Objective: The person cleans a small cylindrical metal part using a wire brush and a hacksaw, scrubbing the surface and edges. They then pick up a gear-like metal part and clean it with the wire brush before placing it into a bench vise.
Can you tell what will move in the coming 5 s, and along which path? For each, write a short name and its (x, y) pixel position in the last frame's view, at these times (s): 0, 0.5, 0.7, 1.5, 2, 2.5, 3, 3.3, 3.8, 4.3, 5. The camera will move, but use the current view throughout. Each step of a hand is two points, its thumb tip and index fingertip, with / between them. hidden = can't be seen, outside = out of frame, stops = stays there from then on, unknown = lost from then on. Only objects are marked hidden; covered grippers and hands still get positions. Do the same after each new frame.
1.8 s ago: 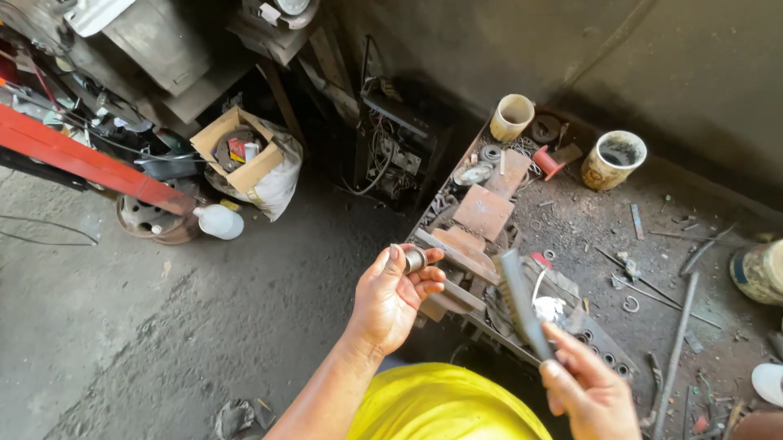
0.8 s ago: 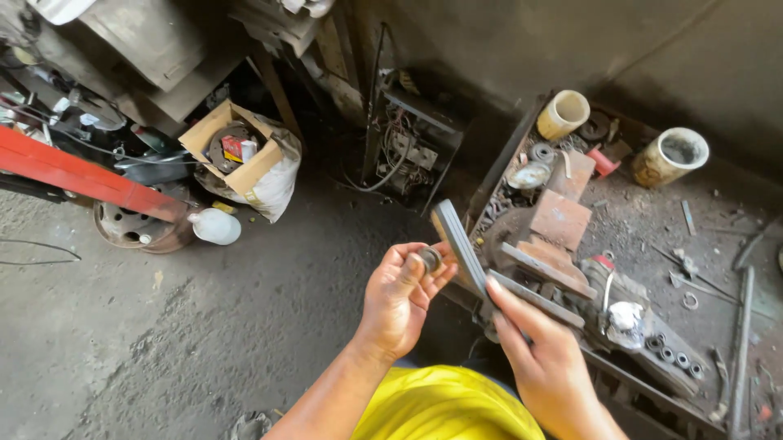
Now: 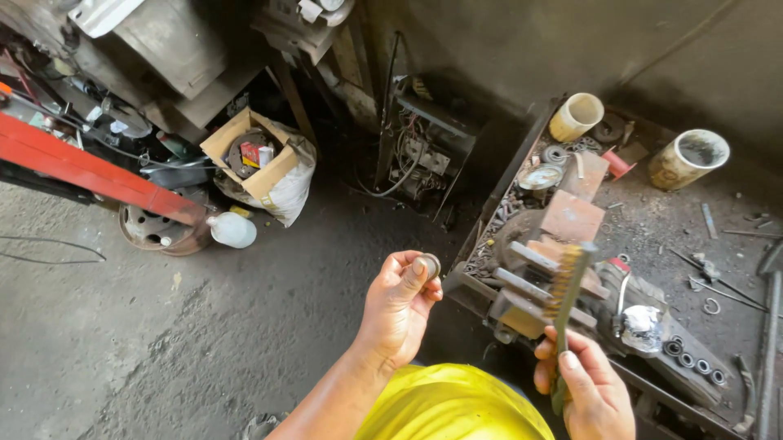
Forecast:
small cylindrical metal part: (428, 266) (511, 290) (566, 323) (608, 342) (545, 294) (553, 286) (556, 300) (588, 327) (617, 342) (566, 318) (576, 319)
wire brush with dark handle: (564, 315) (579, 337) (580, 322) (593, 288) (613, 339) (608, 339) (629, 335) (602, 312) (620, 294) (627, 367) (623, 322)
left hand: (425, 263)/(420, 259) (522, 298)/(508, 272) (595, 345)/(562, 299) (636, 370)/(607, 320) (545, 292)/(531, 283) (567, 292)/(541, 275) (558, 293)/(537, 297) (616, 336)/(577, 321) (613, 334)/(597, 333) (569, 316)/(557, 304) (581, 321)/(567, 306)
right hand: (566, 357)/(550, 331) (608, 386)/(598, 342) (612, 370)/(596, 329) (624, 339)/(606, 297) (644, 394)/(627, 345) (638, 392)/(620, 344) (658, 383)/(640, 339) (634, 362)/(613, 316) (647, 342)/(628, 296) (662, 432)/(646, 376) (654, 382)/(633, 333)

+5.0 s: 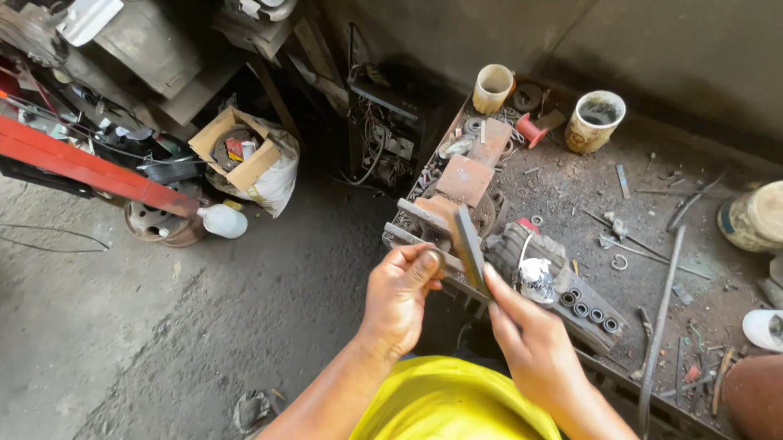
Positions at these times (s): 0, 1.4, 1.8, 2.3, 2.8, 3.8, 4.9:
small cylindrical metal part: (434, 259) (367, 232) (369, 231) (395, 223) (427, 221) (453, 244) (431, 237)
wire brush with dark handle: (476, 260) (359, 263) (364, 257) (426, 258) (467, 262) (508, 261) (564, 293)
left hand: (433, 259)/(430, 249) (365, 225)/(365, 224) (368, 226)/(366, 227) (388, 214)/(398, 212) (425, 216)/(422, 215) (452, 241)/(449, 235) (423, 225)/(430, 220)
right hand: (494, 311)/(487, 271) (371, 312)/(385, 274) (375, 308)/(389, 269) (437, 307)/(444, 266) (473, 318)/(476, 274) (512, 314)/(513, 275) (548, 320)/(564, 311)

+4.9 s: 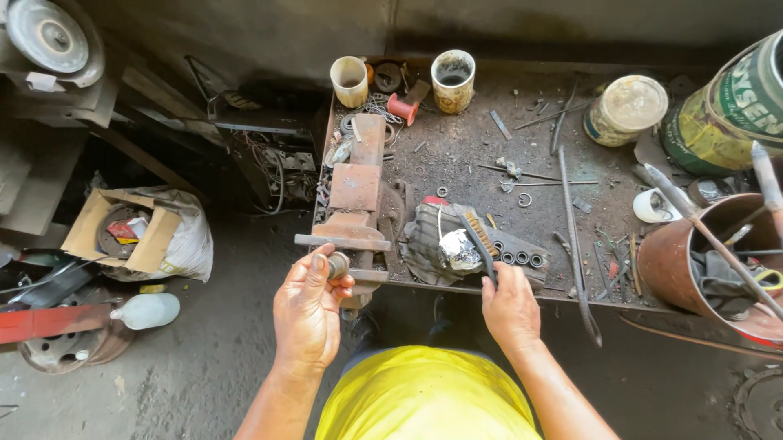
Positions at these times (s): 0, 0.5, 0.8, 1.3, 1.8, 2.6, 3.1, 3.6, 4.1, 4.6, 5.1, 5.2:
small cylindrical metal part: (336, 265) (336, 257) (338, 255) (345, 244) (351, 240) (347, 241) (345, 239) (350, 236) (348, 240) stops
metal-frame hacksaw: (571, 232) (576, 228) (591, 226) (506, 216) (425, 262) (384, 243) (412, 264) (349, 213) (397, 255) (349, 220) (399, 260) (400, 263)
left hand: (321, 260)/(331, 247) (330, 256)/(330, 245) (329, 253)/(332, 242) (355, 235)/(353, 234) (352, 250)/(349, 229) (349, 248)/(348, 231) (354, 243)/(346, 234) (355, 242)/(348, 224) (350, 248)/(348, 229) stops
right hand: (485, 281)/(495, 266) (583, 304)/(593, 296) (605, 301)/(609, 298) (571, 308)/(563, 298) (505, 327)/(499, 289) (460, 297)/(445, 263) (495, 317)/(482, 278) (417, 266)/(404, 231) (480, 316)/(461, 276) (424, 276)/(406, 243) (485, 322)/(471, 284) (485, 324)/(469, 287)

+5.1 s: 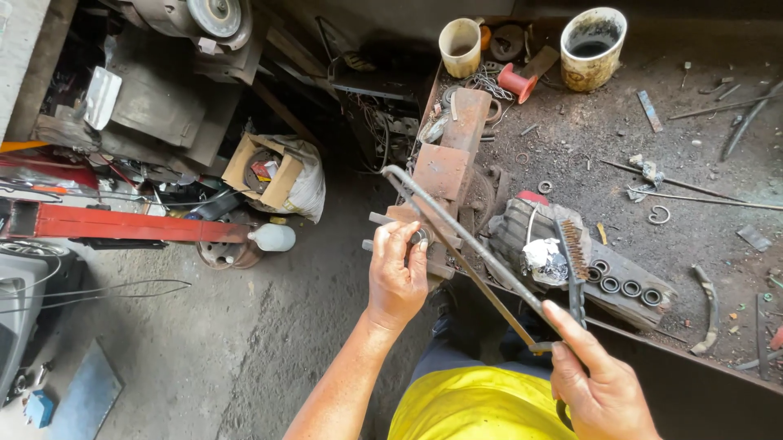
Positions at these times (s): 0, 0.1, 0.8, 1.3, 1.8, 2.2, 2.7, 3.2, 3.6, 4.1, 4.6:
small cylindrical metal part: (418, 236) (418, 236) (419, 235) (417, 238) (422, 235) (418, 230) (401, 243) (405, 252) (410, 262) (402, 265) (402, 273)
wire brush with dark handle: (574, 284) (574, 284) (574, 284) (574, 284) (574, 284) (574, 284) (574, 284) (619, 279) (522, 288) (441, 264) (420, 264)
metal-frame hacksaw: (472, 259) (473, 263) (460, 244) (424, 208) (676, 291) (708, 294) (692, 287) stops
left hand: (419, 244)/(417, 224) (418, 243)/(417, 223) (425, 241)/(419, 227) (424, 242)/(416, 232) (428, 238)/(422, 230) (419, 232)/(414, 225) (393, 242)/(394, 229) (415, 271)/(399, 245) (423, 284)/(416, 243) (412, 279)/(401, 241) (418, 288)/(401, 250)
right hand: (557, 353)/(550, 306) (556, 355)/(548, 308) (542, 321)/(531, 277) (495, 287)/(488, 245) (661, 411)/(682, 383) (678, 381)/(682, 360) (603, 345)/(640, 323) (623, 311)/(628, 300) (546, 317)/(543, 280) (478, 281)/(460, 247) (461, 280)/(440, 253)

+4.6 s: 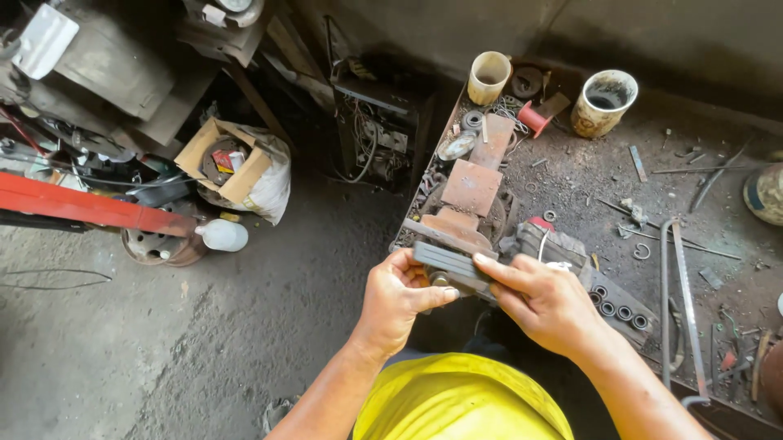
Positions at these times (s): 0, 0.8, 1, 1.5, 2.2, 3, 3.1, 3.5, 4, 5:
small cylindrical metal part: (440, 280) (408, 260) (408, 260) (379, 254) (391, 263) (404, 280) (408, 282) (427, 293) (413, 275) (407, 274)
wire brush with dark handle: (466, 271) (497, 287) (506, 289) (521, 275) (507, 296) (537, 293) (530, 297) (486, 309) (508, 304) (526, 298)
left hand: (460, 296)/(438, 257) (426, 280)/(405, 248) (425, 280)/(405, 249) (392, 268)/(378, 239) (371, 256)/(393, 255) (414, 295)/(414, 256) (419, 306)/(417, 264) (437, 321)/(445, 276) (420, 305)/(426, 263) (411, 306)/(423, 261)
right hand: (497, 291)/(478, 263) (528, 318)/(515, 281) (530, 313)/(519, 277) (545, 307)/(539, 273) (530, 330)/(523, 291) (556, 327)/(557, 287) (550, 331)/(549, 294) (514, 342)/(500, 303) (533, 336)/(520, 299) (545, 328)/(540, 290)

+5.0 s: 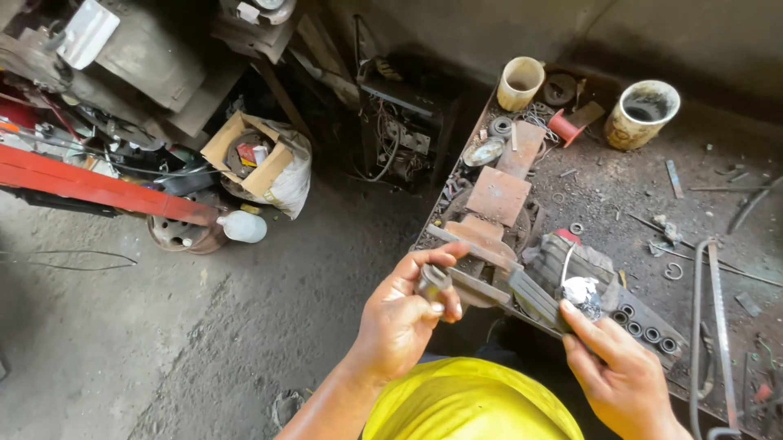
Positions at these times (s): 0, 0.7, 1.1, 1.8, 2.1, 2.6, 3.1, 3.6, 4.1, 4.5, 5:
small cylindrical metal part: (432, 282) (438, 296) (435, 292) (431, 286) (434, 286) (441, 288) (441, 289) (440, 290) (440, 291) (460, 312) (459, 299)
wire brush with dark handle: (552, 313) (526, 321) (473, 312) (527, 314) (474, 311) (469, 312) (466, 309) (477, 312) (544, 310) (489, 303) (507, 303)
left hand: (435, 315)/(449, 270) (449, 308)/(453, 284) (462, 314)/(475, 307) (434, 297)/(438, 280) (453, 306)/(456, 287) (453, 302)/(451, 295) (447, 313)/(448, 312) (452, 304)/(452, 305) (454, 282)/(441, 292) (470, 299)/(482, 300) (478, 291)/(468, 299)
right hand: (569, 345)/(565, 306) (543, 354)/(538, 316) (505, 347)/(490, 307) (553, 352)/(545, 310) (500, 341)/(489, 304) (497, 339)/(485, 303) (498, 336)/(485, 302) (503, 335)/(491, 304) (554, 334)/(555, 294) (506, 324)/(498, 287) (518, 324)/(511, 288)

